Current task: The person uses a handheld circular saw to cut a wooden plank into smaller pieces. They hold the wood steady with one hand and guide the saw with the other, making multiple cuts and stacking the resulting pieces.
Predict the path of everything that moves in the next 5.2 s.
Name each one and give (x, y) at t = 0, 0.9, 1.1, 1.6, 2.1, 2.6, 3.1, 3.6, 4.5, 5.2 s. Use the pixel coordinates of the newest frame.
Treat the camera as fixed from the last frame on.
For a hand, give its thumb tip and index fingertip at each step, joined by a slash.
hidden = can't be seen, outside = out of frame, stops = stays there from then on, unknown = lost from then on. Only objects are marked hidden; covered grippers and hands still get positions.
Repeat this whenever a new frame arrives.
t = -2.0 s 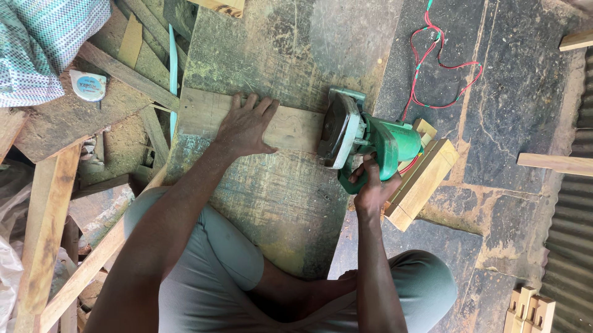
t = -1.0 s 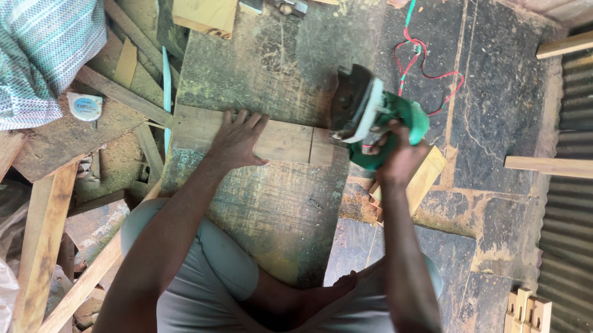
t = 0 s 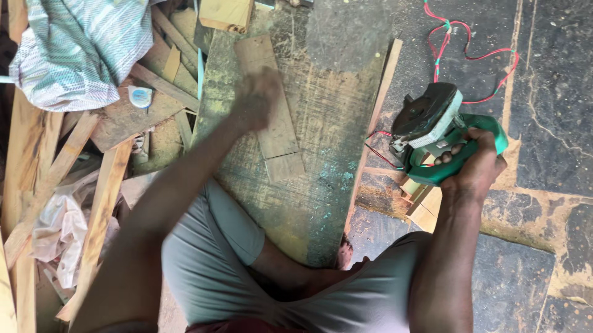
green handheld circular saw: (443, 134) (419, 141) (399, 156) (360, 159) (352, 153) (348, 145) (347, 143) (343, 144) (348, 144) (344, 133)
wide brown wooden plank: (270, 109) (292, 131) (280, 130) (263, 117) stops
left hand: (266, 113)/(280, 76) (287, 161)/(309, 113) (282, 160)/(289, 109) (286, 146)/(276, 97) (285, 145)/(279, 98) stops
right hand: (475, 130)/(467, 138) (447, 139)/(440, 141) (422, 157)/(419, 153) (367, 171)/(366, 167) (352, 169)/(352, 169) (350, 167)/(350, 164) (348, 164)/(348, 162) (347, 164)/(347, 162) (349, 163)/(350, 160) (347, 152)/(349, 151)

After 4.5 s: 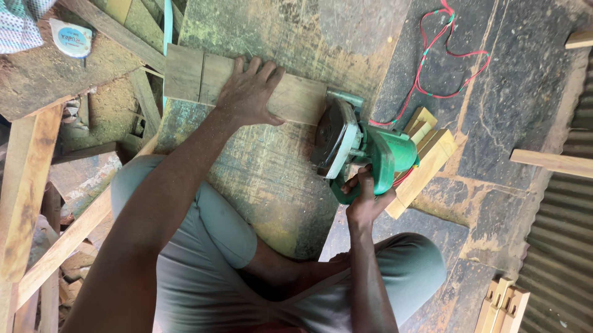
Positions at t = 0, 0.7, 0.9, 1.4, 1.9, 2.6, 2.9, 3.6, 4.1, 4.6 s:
green handheld circular saw: (363, 150) (353, 132) (352, 125) (350, 116) (361, 105) (370, 80) (397, 47) (387, 218) (340, 164) (340, 152)
wide brown wooden plank: (255, 89) (253, 86) (254, 86) (254, 88) (253, 89) (255, 87) (258, 88) (136, 127) (122, 253) (232, 261)
left hand: (280, 128)/(277, 68) (279, 128)/(279, 69) (278, 129)/(280, 70) (276, 129)/(281, 72) (274, 130)/(280, 72) (275, 129)/(282, 71) (274, 127)/(282, 70) (182, 152)/(147, 75) (170, 261)/(123, 210) (245, 277)/(231, 222)
right hand: (363, 173)/(362, 168) (364, 162)/(363, 157) (366, 159)/(364, 154) (367, 151)/(367, 147) (369, 141)/(367, 136) (377, 119)/(374, 116) (402, 87)/(397, 87) (385, 170)/(377, 169) (356, 145)/(355, 146) (357, 133)/(331, 138)

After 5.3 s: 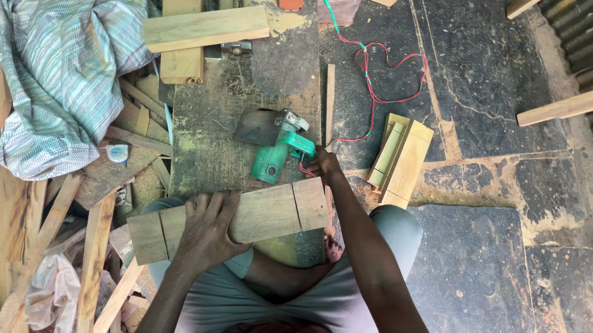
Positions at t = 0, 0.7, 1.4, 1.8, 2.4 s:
wide brown wooden plank: (230, 220) (328, 186) (440, 186) (436, 210) (420, 187)
left hand: (248, 250)/(238, 190) (347, 233)/(381, 212) (146, 241)/(133, 226) (152, 239)/(149, 224) (181, 180)/(173, 165)
right hand: (316, 145)/(310, 154) (369, 271)/(401, 217) (415, 200)/(441, 207) (419, 215)/(443, 221) (391, 159)/(383, 159)

